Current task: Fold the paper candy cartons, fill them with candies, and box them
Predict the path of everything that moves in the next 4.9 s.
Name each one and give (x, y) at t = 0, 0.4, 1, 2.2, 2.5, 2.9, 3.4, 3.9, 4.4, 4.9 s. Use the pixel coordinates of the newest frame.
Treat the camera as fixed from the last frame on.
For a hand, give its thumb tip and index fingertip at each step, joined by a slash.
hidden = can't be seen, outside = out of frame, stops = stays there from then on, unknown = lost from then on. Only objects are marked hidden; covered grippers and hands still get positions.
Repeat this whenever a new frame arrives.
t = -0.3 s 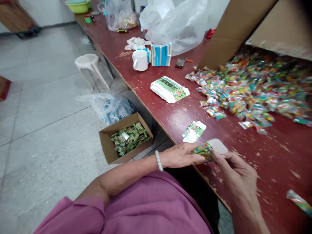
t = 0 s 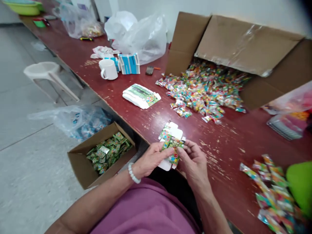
green printed paper candy carton: (172, 151) (176, 150) (173, 160) (168, 162) (162, 166) (130, 176) (158, 159) (163, 158) (160, 158) (159, 162)
colorful wrapped candy: hidden hidden hidden hidden (194, 114) (191, 115) (169, 149) hidden hidden hidden
left hand: (178, 151)/(178, 152) (174, 153)/(172, 134) (177, 152)/(175, 146) (175, 145)/(179, 144) (169, 161)/(169, 157) (130, 177)/(135, 170) (163, 162)/(165, 155) (166, 160)/(169, 150) (163, 145)/(169, 147) (165, 149)/(169, 146)
right hand: (179, 146)/(182, 140) (182, 147)/(185, 139) (182, 149)/(181, 148) (178, 151)/(175, 153) (190, 113)/(190, 110) (187, 113)/(189, 116) (174, 145)/(172, 145) (172, 147)/(171, 151) (170, 150)/(168, 146) (169, 157)/(168, 154)

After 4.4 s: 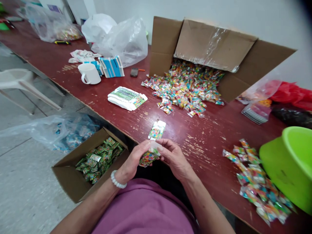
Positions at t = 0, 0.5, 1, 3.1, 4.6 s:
green printed paper candy carton: (156, 131) (156, 131) (156, 131) (157, 131) (152, 155)
right hand: (157, 147)/(156, 144) (156, 154)/(156, 152) (154, 155)/(153, 155) (151, 139)/(157, 126) (158, 143)/(161, 146)

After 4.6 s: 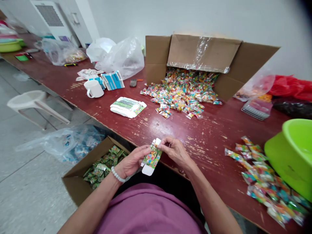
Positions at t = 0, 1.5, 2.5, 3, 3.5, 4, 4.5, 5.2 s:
green printed paper candy carton: (152, 157) (145, 160) (150, 149) (148, 163) (147, 162) (148, 159) (148, 157) (137, 151)
left hand: (153, 151)/(156, 151) (156, 172)/(157, 163) (151, 152)/(144, 138) (150, 152)/(150, 151) (144, 144)/(156, 147) (147, 143)/(153, 141) (150, 142)/(153, 141) (141, 144)/(140, 136)
right hand: (158, 146)/(161, 149) (149, 155)/(147, 163) (154, 145)/(156, 137) (152, 150)/(153, 144) (151, 149)/(152, 153) (150, 146)/(152, 149) (156, 138)/(155, 142) (165, 125)/(166, 124)

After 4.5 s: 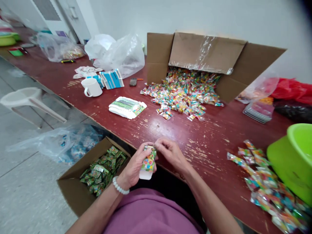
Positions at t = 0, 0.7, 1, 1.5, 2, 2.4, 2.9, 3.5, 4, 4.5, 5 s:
green printed paper candy carton: (148, 161) (136, 154) (139, 147) (151, 162) (149, 162) (149, 166) (151, 164) (142, 163) hidden hidden hidden
green printed paper candy carton: hidden hidden hidden hidden hidden hidden hidden (135, 110) (135, 110) (138, 110) (141, 116)
colorful wrapped candy: hidden (168, 127) (157, 149) (157, 151) hidden hidden hidden hidden hidden hidden hidden
left hand: (150, 146)/(154, 144) (141, 148)/(140, 139) (138, 142)/(135, 139) (153, 171)/(157, 160) (151, 148)/(159, 153) (149, 146)/(159, 154) (149, 145)/(161, 156) (140, 146)/(145, 146) (122, 119)/(117, 112) (140, 115)/(134, 109) (140, 120)/(139, 116)
right hand: (157, 142)/(156, 145) (166, 127)/(167, 126) (161, 150)/(158, 148) (159, 148)/(160, 144) (160, 150)/(159, 144) (156, 154)/(154, 155) (153, 153)/(154, 155) (140, 174)/(142, 149) (153, 152)/(151, 150) stops

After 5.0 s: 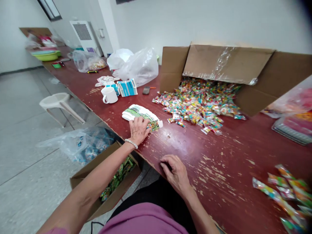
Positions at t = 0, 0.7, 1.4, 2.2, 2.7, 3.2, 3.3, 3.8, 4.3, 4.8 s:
green printed paper candy carton: (153, 125) (165, 182) (171, 168) (166, 178) (167, 179) (165, 178) (165, 178) (161, 175) (156, 155) (162, 162)
colorful wrapped candy: hidden hidden hidden hidden hidden hidden hidden (184, 123) (187, 137) (183, 166)
left hand: (151, 129)/(150, 125) (171, 192)/(178, 190) (172, 171)/(166, 153) (169, 166)/(170, 162) (166, 159)/(174, 180) (167, 160)/(176, 166) (167, 160)/(175, 162) (164, 169)/(162, 159) (155, 154)/(148, 148) (159, 163)/(159, 150)
right hand: (164, 164)/(161, 163) (169, 169)/(169, 152) (176, 164)/(180, 155) (176, 167)/(175, 166) (173, 163)/(174, 167) (172, 166)/(171, 170) (172, 169)/(170, 172) (184, 123)/(184, 123) (186, 139)/(189, 142) (190, 167)/(187, 166)

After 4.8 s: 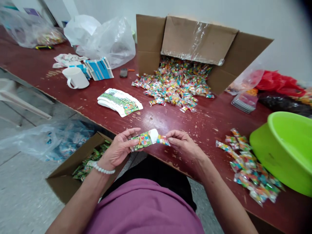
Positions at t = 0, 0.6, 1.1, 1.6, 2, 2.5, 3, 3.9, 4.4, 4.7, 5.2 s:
green printed paper candy carton: (143, 140) (146, 148) (153, 162) (150, 152) (147, 155) (145, 156) (145, 157) hidden hidden hidden hidden
green printed paper candy carton: (131, 107) (131, 107) (131, 107) (131, 107) (131, 107) (131, 107) (131, 107) (131, 107) (129, 107) (145, 145) (145, 155)
colorful wrapped candy: (163, 140) (161, 144) (160, 152) hidden hidden hidden hidden hidden hidden hidden hidden
left hand: (141, 141)/(141, 130) (144, 151)/(148, 138) (156, 162)/(161, 153) (148, 139)/(156, 146) (150, 142)/(155, 142) (147, 137)/(155, 140) (148, 141)/(154, 142) (117, 120)/(113, 111) (130, 111)/(128, 109) (146, 145)/(146, 144) (152, 168)/(161, 153)
right hand: (169, 140)/(167, 139) (165, 140)/(163, 138) (157, 145)/(156, 139) (157, 143)/(157, 138) (154, 146)/(152, 142) (151, 147)/(150, 148) (147, 156)/(147, 149) (146, 145)/(144, 137) (147, 142)/(145, 137) (153, 134)/(152, 130) (147, 148)/(148, 132)

